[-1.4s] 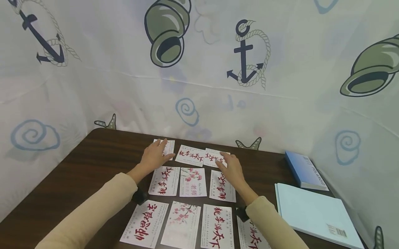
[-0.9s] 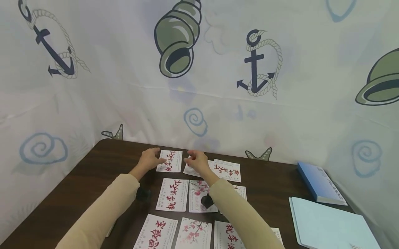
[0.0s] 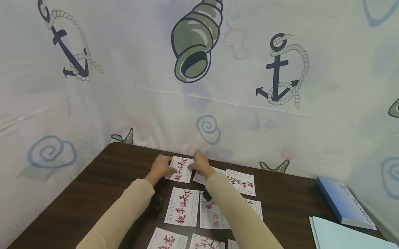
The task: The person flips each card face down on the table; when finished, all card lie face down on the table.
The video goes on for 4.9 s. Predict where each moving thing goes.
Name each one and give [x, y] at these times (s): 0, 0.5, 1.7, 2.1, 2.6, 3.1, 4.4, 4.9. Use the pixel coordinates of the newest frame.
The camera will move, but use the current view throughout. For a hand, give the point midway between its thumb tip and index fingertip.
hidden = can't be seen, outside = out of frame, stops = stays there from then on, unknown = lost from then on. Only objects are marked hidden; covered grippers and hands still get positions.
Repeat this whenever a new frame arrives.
white card with red calligraphy: [209, 177] [209, 177] [209, 177] [209, 177] [209, 177] [209, 176] [211, 172] [211, 167]
left hand: [168, 165] [167, 160] [162, 165] [161, 172] [163, 171] [164, 171] [197, 161] [203, 156]
right hand: [186, 163] [187, 160] [182, 167] [180, 175] [207, 168] [218, 175] [199, 174] [208, 168]

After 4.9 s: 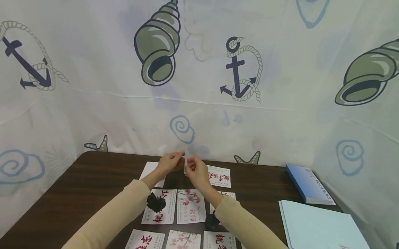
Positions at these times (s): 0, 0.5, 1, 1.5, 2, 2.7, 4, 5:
white card with red calligraphy: [185, 163] [185, 164] [185, 175] stops
white card with red calligraphy: [217, 176] [217, 176] [217, 176] [217, 176] [218, 175] [220, 174] [220, 167] [222, 176]
left hand: [177, 154] [168, 165] [168, 176] [168, 177] [170, 174] [200, 162] [208, 157] [205, 178]
right hand: [181, 164] [191, 166] [193, 177] [212, 168] [224, 171] [228, 168] [212, 168] [229, 177]

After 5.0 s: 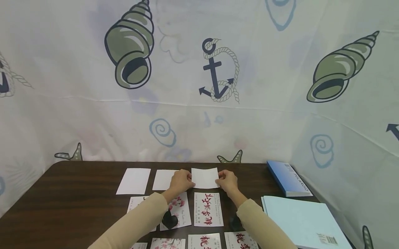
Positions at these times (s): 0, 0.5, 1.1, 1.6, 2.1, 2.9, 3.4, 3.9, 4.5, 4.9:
left hand: [188, 181] [188, 184] [174, 178] [128, 202] [125, 208] [123, 203] [128, 196] [128, 206] [120, 214] [119, 213]
right hand: [212, 178] [213, 180] [189, 176] [149, 199] [149, 203] [148, 203] [122, 215] [138, 204] [144, 218] [147, 213]

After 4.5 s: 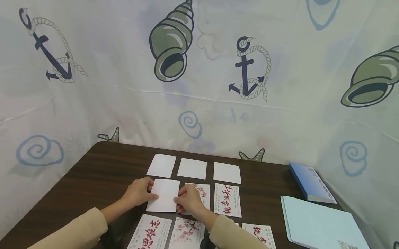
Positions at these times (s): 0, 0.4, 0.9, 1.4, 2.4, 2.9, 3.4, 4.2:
white card with pink blossoms and pink text: [196, 199] [196, 199] [196, 199] [196, 198] [195, 194] [195, 190] [197, 184] [195, 198]
left hand: [151, 191] [150, 190] [150, 191] [162, 183] [186, 178] [189, 176] [187, 182] [182, 192]
right hand: [171, 197] [174, 194] [200, 185] [202, 188] [198, 186] [186, 189] [199, 181] [202, 198]

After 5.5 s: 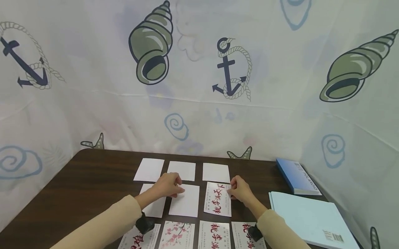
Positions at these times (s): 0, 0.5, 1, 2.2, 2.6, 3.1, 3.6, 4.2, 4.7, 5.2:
white card with red calligraphy: [218, 199] [218, 197] [217, 196] [221, 188] [221, 198] stops
white card with bold red calligraphy: [139, 240] [139, 240] [139, 240] [139, 240] [139, 240] [139, 240] [139, 240] [139, 240] [139, 240] [132, 247]
left hand: [178, 188] [203, 181] [203, 180] [206, 187] [205, 195] [204, 195] [204, 196] [160, 203] [127, 228] [125, 226]
right hand: [224, 188] [225, 186] [219, 186] [227, 186] [227, 196] [226, 198] [225, 193] [173, 209] [152, 227] [151, 228]

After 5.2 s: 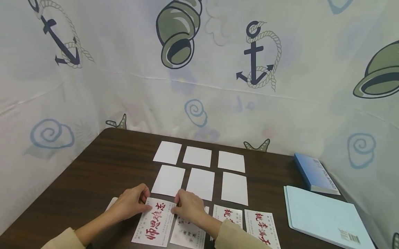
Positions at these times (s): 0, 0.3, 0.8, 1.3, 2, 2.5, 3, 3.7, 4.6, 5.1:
white card with bold red calligraphy: [154, 221] [154, 220] [158, 217] [156, 212] [153, 219] stops
white card with pink blossoms and gray text: [190, 225] [190, 225] [190, 225] [190, 225] [190, 225] [190, 225] [191, 223] [190, 221] stops
left hand: [145, 202] [145, 201] [155, 194] [146, 203] [142, 205] [142, 206] [144, 204] [181, 199] [186, 201] [178, 205]
right hand: [169, 207] [162, 207] [148, 213] [164, 210] [162, 222] [194, 205] [202, 210] [202, 207] [188, 210] [200, 217]

